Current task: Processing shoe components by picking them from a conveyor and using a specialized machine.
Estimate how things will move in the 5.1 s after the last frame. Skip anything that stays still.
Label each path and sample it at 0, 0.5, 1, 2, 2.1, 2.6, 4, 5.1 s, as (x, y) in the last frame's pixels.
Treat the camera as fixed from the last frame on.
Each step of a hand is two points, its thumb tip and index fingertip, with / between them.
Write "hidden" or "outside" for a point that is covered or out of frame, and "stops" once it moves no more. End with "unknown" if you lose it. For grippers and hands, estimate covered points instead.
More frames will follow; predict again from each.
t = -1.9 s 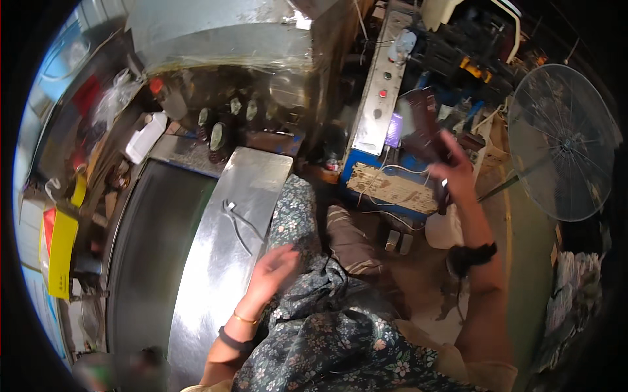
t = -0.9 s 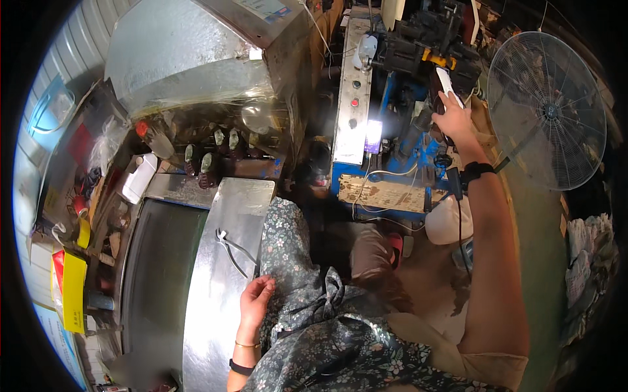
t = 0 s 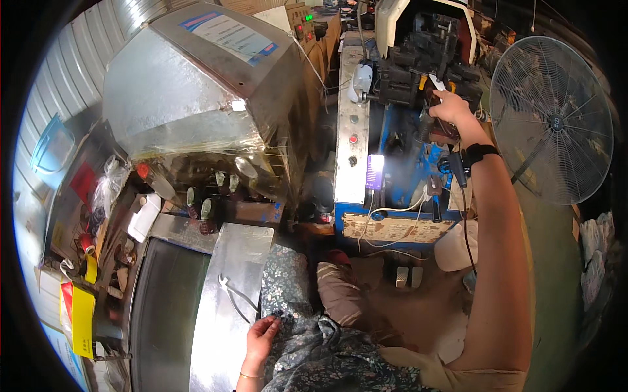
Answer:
dark brown leather shoe on a green last: (435, 92) (438, 92) (438, 93) (437, 93) (439, 92) (445, 109) (263, 251) (224, 217)
dark brown leather shoe on a green last: outside outside outside outside outside outside (161, 387) (185, 341)
left hand: (276, 325)/(276, 319) (280, 324)/(279, 318) (281, 326)/(280, 319) (287, 331)/(284, 324) (288, 332)/(285, 324) (291, 329)/(287, 321) (182, 368)/(176, 378) (204, 365)/(216, 344)
right hand: (435, 115)/(437, 91) (436, 114)/(437, 90) (434, 114)/(438, 90) (437, 103)/(445, 90) (438, 102)/(445, 89) (439, 132)/(451, 107) (293, 245)/(296, 237) (244, 304)/(231, 269)

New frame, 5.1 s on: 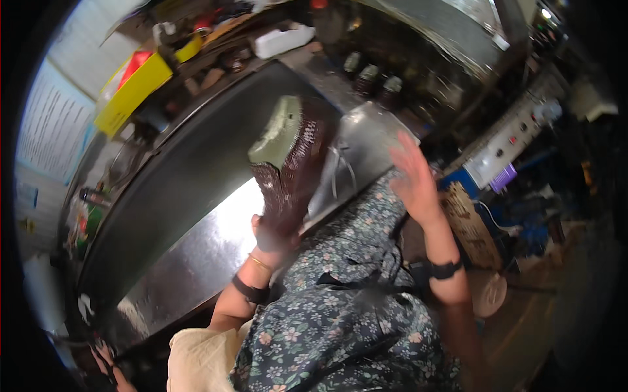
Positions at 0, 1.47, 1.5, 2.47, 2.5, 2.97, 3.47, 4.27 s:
dark brown leather shoe on a green last: (289, 171) (403, 229) (402, 227) (385, 218) (382, 221) (393, 221) (390, 221) (589, 214)
left hand: (262, 208)/(296, 195) (394, 199)/(394, 185) (394, 198)/(393, 185) (380, 182)/(361, 188) (378, 183)/(359, 188) (355, 181)/(358, 200) (381, 163)/(390, 175) (373, 235)/(380, 214)
right hand: (399, 185)/(406, 144) (404, 209)/(385, 219) (403, 208)/(386, 219) (378, 203)/(397, 193) (378, 204)/(396, 193) (393, 205)/(395, 195) (396, 160)/(394, 160) (558, 224)/(573, 212)

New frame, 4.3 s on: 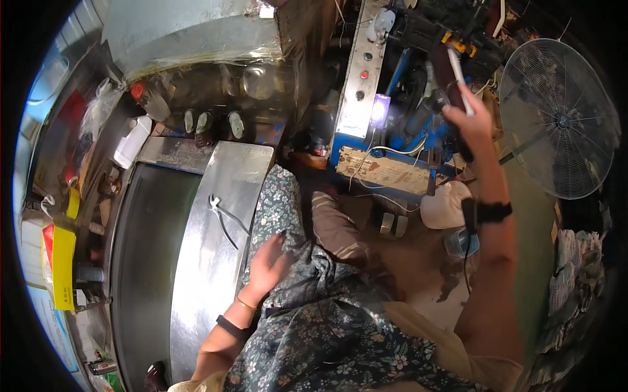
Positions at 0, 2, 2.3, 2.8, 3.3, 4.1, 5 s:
dark brown leather shoe on a green last: (451, 80) hidden hidden (456, 60) stops
dark brown leather shoe on a green last: (156, 376) (146, 374) (151, 370) (142, 288) (283, 263) (272, 250) (256, 255)
left hand: (285, 256)/(277, 236) (155, 355)/(160, 362) (155, 349)/(160, 351) (207, 309)/(202, 284) (273, 191)/(290, 198) (271, 221)/(266, 209) (247, 224)/(244, 233)

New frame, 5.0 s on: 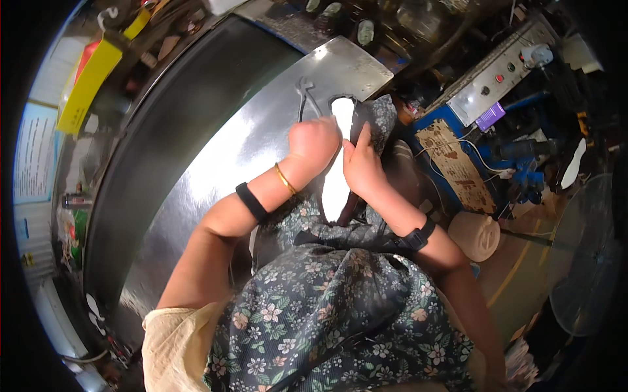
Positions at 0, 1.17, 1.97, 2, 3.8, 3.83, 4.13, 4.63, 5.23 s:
dark brown leather shoe on a green last: (570, 164) (570, 164) (584, 160) (585, 173) (392, 207) (390, 218) (419, 134) (376, 39) (370, 34)
dark brown leather shoe on a green last: (342, 162) (353, 170) (281, 121) (292, 120) (277, 127) (277, 127) (285, 112) (268, 123) (499, 102)
left hand: (333, 125)/(322, 132) (354, 114)/(347, 116) (282, 171)/(264, 138) (286, 173)/(270, 139) (400, 171)/(404, 138) (381, 161)/(385, 127) (293, 127)/(265, 99) (264, 108)/(273, 110) (316, 147)/(323, 142)
right hand: (345, 145)/(369, 126) (357, 98)/(351, 104) (565, 153)/(577, 147) (566, 157)/(578, 152) (445, 194)/(426, 184) (449, 208)/(433, 200) (463, 156)/(451, 134) (373, 54)/(381, 44) (497, 161)/(518, 125)

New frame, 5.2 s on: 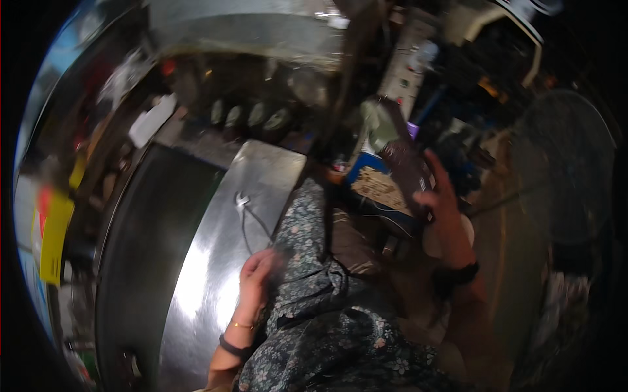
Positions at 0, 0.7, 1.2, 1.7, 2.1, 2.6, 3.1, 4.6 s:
dark brown leather shoe on a green last: (400, 157) (506, 126) (501, 134) (502, 120) (502, 111) (507, 110) (511, 107) (509, 113)
left hand: (267, 261)/(272, 253) (271, 261)/(274, 258) (278, 265)/(281, 263) (280, 261)/(283, 260) (280, 259)/(281, 257) (278, 262)/(280, 261) (280, 260)/(282, 259) (290, 264)/(295, 268)
right hand: (422, 201)/(430, 157) (507, 154)/(505, 129) (480, 155)/(492, 133) unknown

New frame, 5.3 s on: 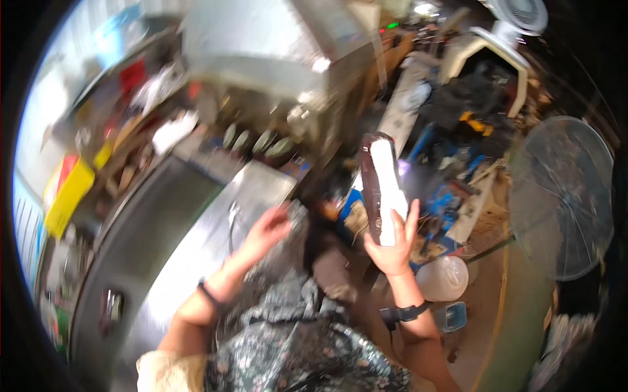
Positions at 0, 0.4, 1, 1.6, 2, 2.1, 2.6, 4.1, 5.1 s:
dark brown leather shoe on a green last: (383, 189) (288, 263) (290, 263) (305, 263) (353, 302) (352, 291) (295, 160) (269, 153) (269, 153)
dark brown leather shoe on a green last: (111, 311) (111, 311) (111, 311) (111, 311) (111, 311) (111, 311) (111, 311) (291, 248) (306, 265)
left hand: (288, 228)/(284, 210) (280, 247)/(274, 221) (285, 249)/(275, 220) (301, 249)/(286, 219) (334, 303)/(348, 287) (302, 271)/(308, 260) (188, 279)/(189, 278) (232, 228)/(269, 231) (287, 228)/(282, 215)
right hand: (373, 235)/(393, 210) (297, 221)/(289, 216) (279, 233)/(275, 222) (301, 237)/(296, 223) (382, 300)/(372, 283) (395, 294)/(379, 291) (285, 164)/(301, 152) (273, 206)/(280, 186) (306, 234)/(297, 237)

